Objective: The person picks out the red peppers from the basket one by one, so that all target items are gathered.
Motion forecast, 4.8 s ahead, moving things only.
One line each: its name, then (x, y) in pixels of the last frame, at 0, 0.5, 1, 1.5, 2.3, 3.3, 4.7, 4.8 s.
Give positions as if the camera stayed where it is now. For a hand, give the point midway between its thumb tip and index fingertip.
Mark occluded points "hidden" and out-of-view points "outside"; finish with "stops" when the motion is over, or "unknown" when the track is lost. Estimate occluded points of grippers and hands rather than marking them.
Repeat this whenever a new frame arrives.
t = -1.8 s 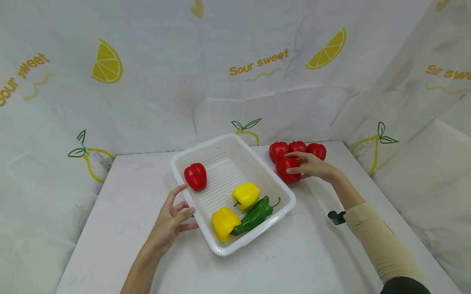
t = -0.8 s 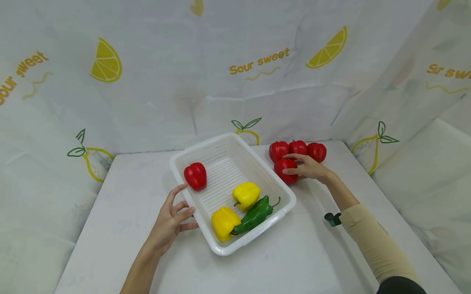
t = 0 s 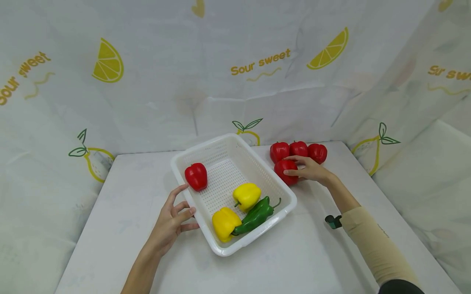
right hand: (292, 168) (293, 168) (293, 167) (298, 158) (291, 148) (273, 136) (227, 143) (225, 144)

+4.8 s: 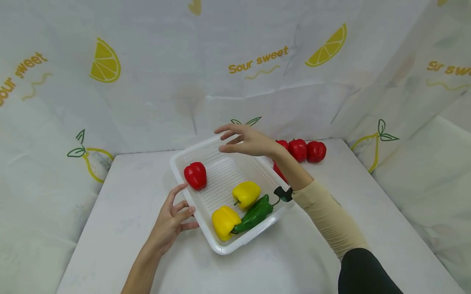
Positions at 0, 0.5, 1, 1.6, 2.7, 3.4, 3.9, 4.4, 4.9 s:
right hand: (223, 142) (208, 150) (197, 157) (198, 162) (194, 171) (198, 174) (199, 174) (200, 171) (200, 164)

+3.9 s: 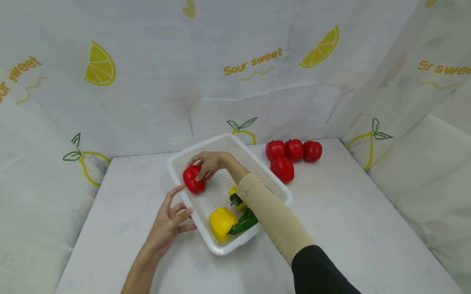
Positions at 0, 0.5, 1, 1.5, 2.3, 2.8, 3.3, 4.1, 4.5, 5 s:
red bell pepper: (194, 179) (195, 176) (195, 168) (196, 161) (205, 149) (216, 144) (237, 136) (272, 139) (286, 141) (298, 146)
right hand: (196, 176) (197, 172) (197, 165) (199, 158) (209, 145) (222, 140) (245, 131) (281, 133) (295, 135) (306, 142)

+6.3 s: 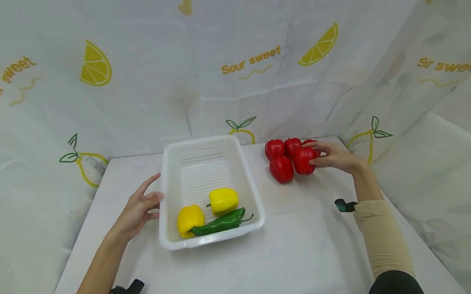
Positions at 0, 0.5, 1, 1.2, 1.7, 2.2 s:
right hand: (313, 156) (312, 160) (310, 163) stops

